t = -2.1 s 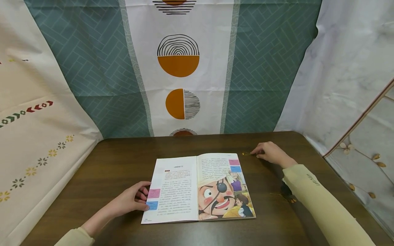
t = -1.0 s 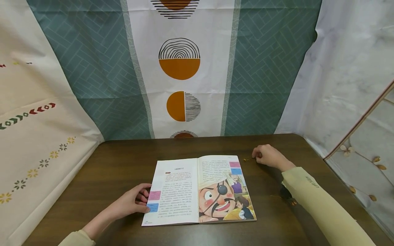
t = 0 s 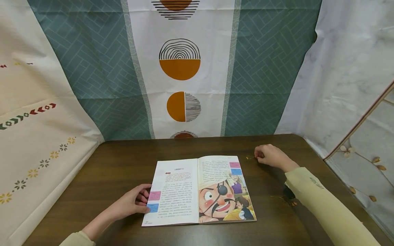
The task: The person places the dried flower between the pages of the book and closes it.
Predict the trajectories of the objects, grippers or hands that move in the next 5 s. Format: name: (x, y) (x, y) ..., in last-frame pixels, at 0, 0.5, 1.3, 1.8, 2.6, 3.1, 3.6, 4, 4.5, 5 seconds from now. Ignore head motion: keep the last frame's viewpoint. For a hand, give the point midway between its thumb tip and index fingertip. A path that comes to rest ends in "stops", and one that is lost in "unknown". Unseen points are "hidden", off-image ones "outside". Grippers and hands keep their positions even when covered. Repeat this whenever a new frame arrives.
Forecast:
small yellow dried flower sprig: (251, 158) (249, 156) (225, 162) (212, 171) (193, 175) (182, 178) (180, 181) stops
right hand: (256, 159) (255, 157) (232, 166) (219, 174) (200, 176) (189, 179) (186, 182) stops

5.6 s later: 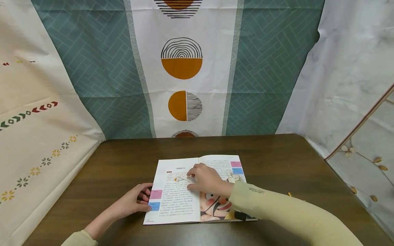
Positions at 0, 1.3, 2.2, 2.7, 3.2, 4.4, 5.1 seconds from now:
right hand: (186, 182) (227, 175) (246, 199) (243, 199) (239, 200) (241, 196) (230, 206)

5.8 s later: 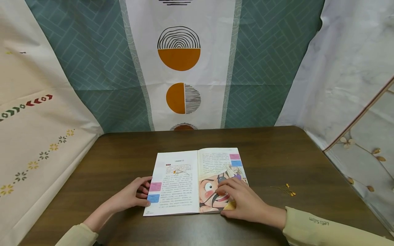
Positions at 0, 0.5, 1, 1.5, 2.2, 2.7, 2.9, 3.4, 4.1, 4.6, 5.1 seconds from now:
right hand: (216, 205) (222, 204) (238, 202) (243, 198) (248, 182) (243, 172) (242, 169) (235, 159) (206, 164) (196, 174) (195, 178)

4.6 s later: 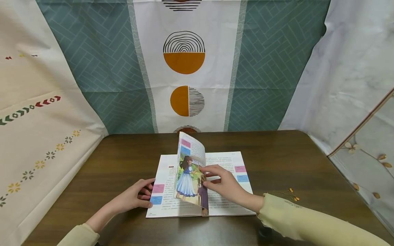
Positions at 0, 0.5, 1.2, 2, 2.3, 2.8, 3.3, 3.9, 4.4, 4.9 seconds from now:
left hand: (152, 192) (152, 192) (153, 192) (152, 192) (152, 186) (165, 189) (166, 194) stops
right hand: (199, 177) (198, 181) (196, 179) (195, 180) (195, 179) (195, 179) (196, 179) (214, 162) (235, 153) (252, 160)

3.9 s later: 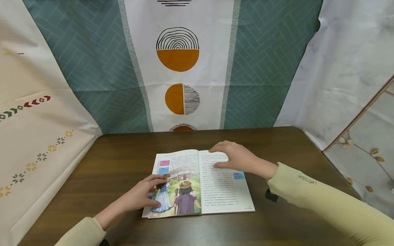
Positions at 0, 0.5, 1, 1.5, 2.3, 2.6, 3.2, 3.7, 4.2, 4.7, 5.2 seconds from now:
branched yellow dried flower sprig: (285, 189) (285, 189) (285, 189) (285, 189) (285, 189) (276, 186) (274, 180) (271, 178) (269, 172) (264, 171) (263, 171)
right hand: (210, 160) (231, 151) (248, 158) (263, 174) (278, 191) (276, 189) (269, 184) (266, 182) (268, 181) (268, 180) (270, 179)

